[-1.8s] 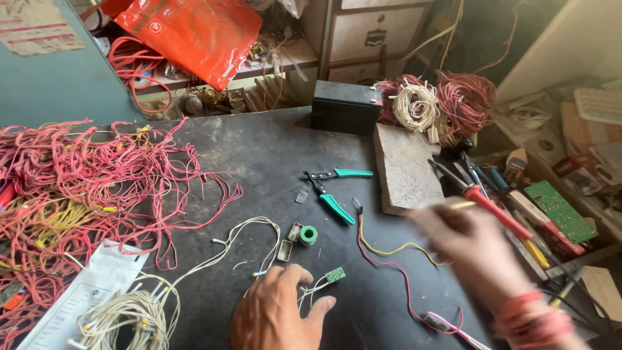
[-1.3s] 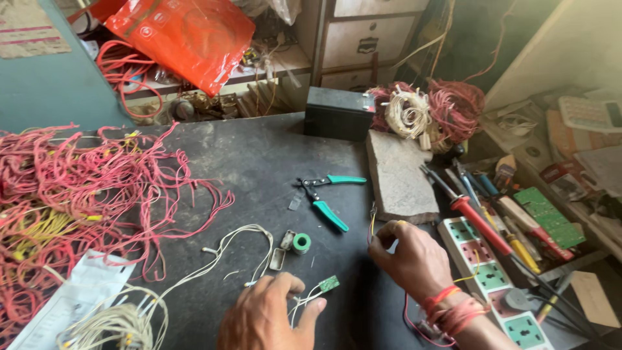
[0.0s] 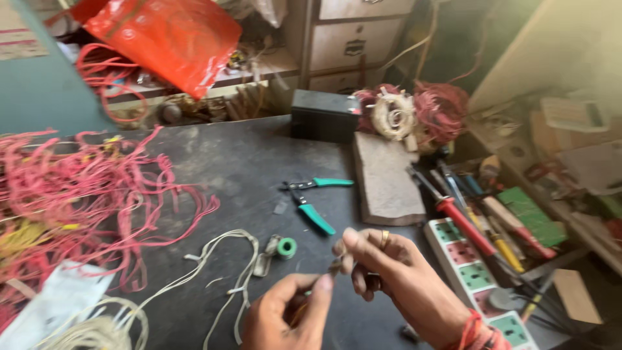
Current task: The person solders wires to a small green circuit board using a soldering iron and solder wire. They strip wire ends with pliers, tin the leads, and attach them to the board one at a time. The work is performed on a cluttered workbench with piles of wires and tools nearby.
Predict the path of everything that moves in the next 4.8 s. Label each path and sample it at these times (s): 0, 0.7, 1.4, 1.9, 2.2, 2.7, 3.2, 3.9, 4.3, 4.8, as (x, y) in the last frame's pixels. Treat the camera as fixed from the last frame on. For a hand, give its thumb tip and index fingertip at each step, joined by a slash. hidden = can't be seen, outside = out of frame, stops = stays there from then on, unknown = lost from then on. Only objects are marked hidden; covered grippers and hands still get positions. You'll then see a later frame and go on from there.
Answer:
red-handled soldering iron: (450, 208) (466, 212) (490, 205) (494, 209) (521, 223) (475, 257) (487, 315) (452, 349) outside (451, 349)
red and yellow wire pair: (299, 313) (340, 324) outside outside outside outside (371, 321) hidden hidden hidden
tiny connector with white wire stub: (338, 263) (367, 288) (375, 312) (378, 314) (381, 318) (375, 319) (381, 301) (378, 295) (379, 297) (380, 300)
left hand: (328, 281)/(326, 287) (359, 299)/(350, 306) (370, 324)/(359, 331) (373, 327)/(361, 333) (377, 330)/(367, 334) (371, 334)/(364, 330) (378, 310)/(369, 308) (371, 304)/(368, 298) (375, 309)/(370, 303) (373, 316)/(370, 309)
right hand: (360, 237)/(354, 252) (523, 226)/(498, 229) (561, 217)/(536, 221) (541, 215)/(543, 222) (574, 224)/(581, 235) (584, 278)/(521, 264) (524, 294)/(536, 308) (478, 329)/(488, 341) (471, 334)/(483, 346) (476, 331)/(486, 344)

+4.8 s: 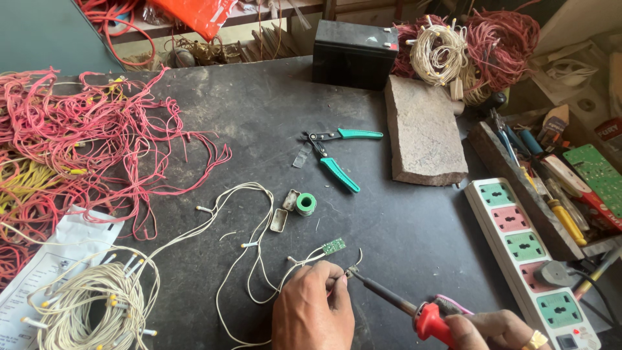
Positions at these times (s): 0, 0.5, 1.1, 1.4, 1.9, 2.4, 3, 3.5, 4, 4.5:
red-handled soldering iron: (431, 321) (531, 152) (492, 156) (490, 160) (486, 168) stops
teal-handled wire stripper pliers: (330, 147) (330, 147) (330, 147) (330, 147) (330, 147) (335, 137) (371, 206) (374, 208) (352, 242) (347, 252)
red and yellow wire pair: hidden hidden hidden hidden (333, 262) (310, 272) (277, 286) (276, 279) (275, 268) (286, 272)
tiny connector with white wire stub: (352, 270) (356, 276) (349, 258) (348, 258) (342, 253) (321, 245) (313, 233) (308, 223) (300, 211) (313, 218)
left hand: (341, 286)/(339, 279) (352, 281)/(345, 273) (333, 270)/(330, 259) (329, 271)/(326, 260) (328, 263)/(322, 253) (310, 252)/(302, 242) (301, 246)/(296, 233) (299, 234)/(293, 232) (294, 222)/(290, 227) (303, 239)/(301, 238)
right hand: (459, 307)/(469, 320) (581, 145)/(552, 157) (515, 159)/(501, 156) (525, 171)/(504, 169) (419, 168)/(405, 171) (349, 147)/(362, 138) (365, 217)/(369, 202) (360, 219)/(368, 205) (365, 273)/(347, 227) (362, 281)/(345, 226)

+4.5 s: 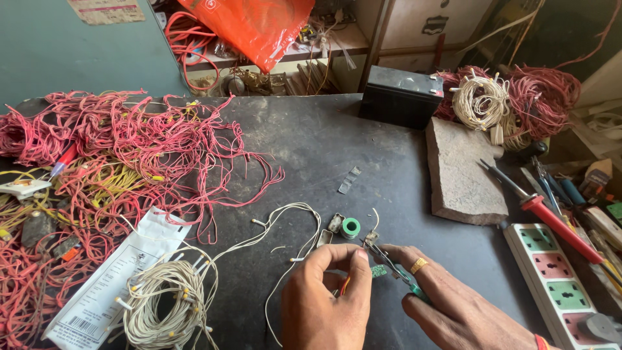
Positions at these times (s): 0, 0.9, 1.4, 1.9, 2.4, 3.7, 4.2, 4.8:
teal-handled wire stripper pliers: (399, 273) (398, 269) (396, 272) (396, 267) (407, 276) (424, 254) (428, 252) (421, 270)
red and yellow wire pair: (344, 286) (345, 286) (343, 289) (343, 289) (349, 288) (375, 277) outside (324, 293)
tiny connector with white wire stub: (371, 236) (375, 233) (378, 240) (372, 233) (384, 244) hidden hidden (422, 211)
left hand: (363, 255)/(358, 255) (369, 250)/(360, 246) (367, 257)/(361, 248) (365, 252)/(358, 244) (374, 263)/(369, 254) (372, 256)/(368, 262) (385, 271)/(389, 283) (205, 204)/(229, 199)
right hand: (410, 305)/(394, 248) (408, 300)/(396, 247) (409, 307)/(390, 244) (407, 301)/(408, 243) (421, 307)/(400, 248) (390, 262)/(392, 265) (397, 257)/(391, 261) (396, 292)/(389, 288)

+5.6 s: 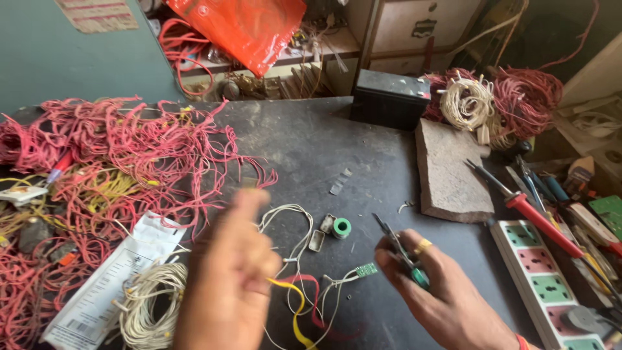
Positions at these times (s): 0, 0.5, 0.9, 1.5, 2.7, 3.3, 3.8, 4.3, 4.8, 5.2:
teal-handled wire stripper pliers: (404, 256) (385, 266) (385, 267) (382, 266) (375, 272) (373, 271) (413, 244) (380, 266) stops
red and yellow wire pair: (294, 289) (330, 319) (338, 320) (340, 319) (308, 265) (307, 264) (328, 320) (316, 256) (315, 261) (315, 261)
left hand: (240, 205)/(260, 204) (339, 232)/(349, 232) (345, 239)/(353, 240) (344, 240)/(355, 238) (339, 240)/(347, 247) (338, 238)/(343, 251) (333, 234)/(341, 239) (341, 240)/(348, 239) (341, 241)/(350, 244) (341, 240)/(350, 250)
right hand: (384, 263)/(386, 254) (364, 273)/(373, 238) (362, 275)/(370, 241) (362, 269)/(375, 254) (357, 273)/(369, 256) (362, 277)/(374, 268) (395, 251)/(397, 227) (362, 269)/(366, 231) (376, 280)/(373, 256) (381, 284)/(379, 255)

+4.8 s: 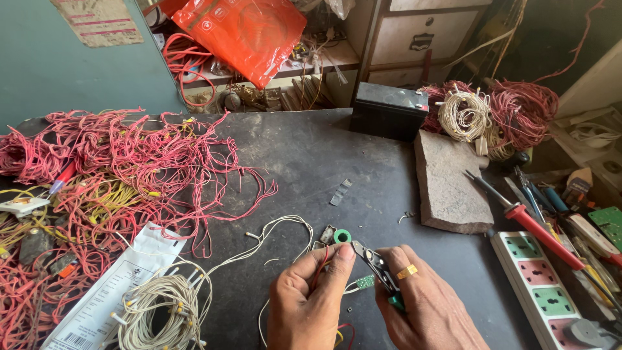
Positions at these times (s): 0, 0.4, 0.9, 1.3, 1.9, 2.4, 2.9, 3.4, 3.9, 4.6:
teal-handled wire stripper pliers: (385, 278) (384, 278) (379, 278) (444, 239) (416, 257) (411, 262) (408, 255) (400, 269) (404, 264) (387, 279)
red and yellow wire pair: (320, 270) (320, 270) (317, 270) (330, 327) (334, 273) (335, 278) (361, 263) (337, 286) (344, 284) (322, 272)
left hand: (347, 250)/(355, 253) (346, 249)/(355, 259) (343, 248)/(351, 254) (332, 248)/(341, 240) (363, 257)/(365, 261) (367, 269)/(366, 269) (354, 254)/(352, 262) (362, 267)/(353, 271) (374, 276)/(365, 272) (345, 255)/(343, 242)
right hand: (381, 290)/(379, 265) (386, 295)/(385, 265) (385, 296)/(395, 263) (426, 250)/(421, 245) (389, 259)/(379, 253) (382, 267)/(381, 260) (389, 263)/(386, 261) (378, 281)/(375, 271) (389, 281)/(385, 269) (390, 304)/(377, 248)

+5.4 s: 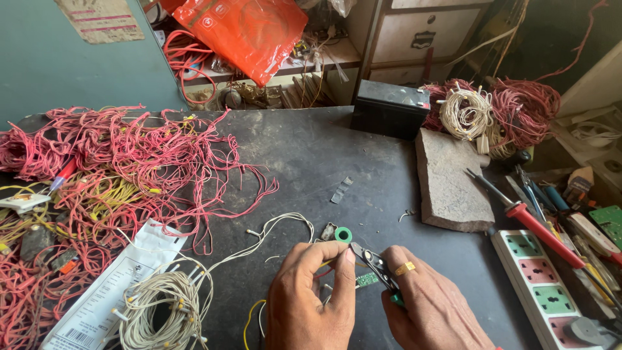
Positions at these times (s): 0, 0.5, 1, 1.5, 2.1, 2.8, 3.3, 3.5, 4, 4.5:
red-handled soldering iron: (519, 211) (519, 211) (519, 211) (519, 211) (525, 213) (528, 212) (526, 237) (502, 231) (456, 282) (427, 279)
teal-handled wire stripper pliers: (386, 277) (385, 277) (426, 247) (417, 261) (412, 264) stops
red and yellow wire pair: (324, 269) (323, 271) (325, 268) (357, 265) (231, 327) (336, 296) (246, 324) (253, 320) (245, 311) (245, 312)
left hand: (349, 255)/(345, 246) (350, 255)/(346, 248) (348, 249)/(346, 243) (349, 246)/(346, 244) (335, 283)/(330, 275) (331, 284)/(327, 275) (337, 266)/(331, 264) (340, 261)/(334, 262) (332, 255)/(326, 258) (329, 255)/(324, 257)
right hand: (390, 296)/(385, 261) (389, 299)/(388, 256) (419, 269)/(416, 250) (415, 275)/(430, 247) (537, 211)/(515, 215) (560, 233)/(542, 225) (566, 236)/(521, 235) (526, 229)/(504, 239) (483, 279)/(472, 292) (451, 271)/(444, 288)

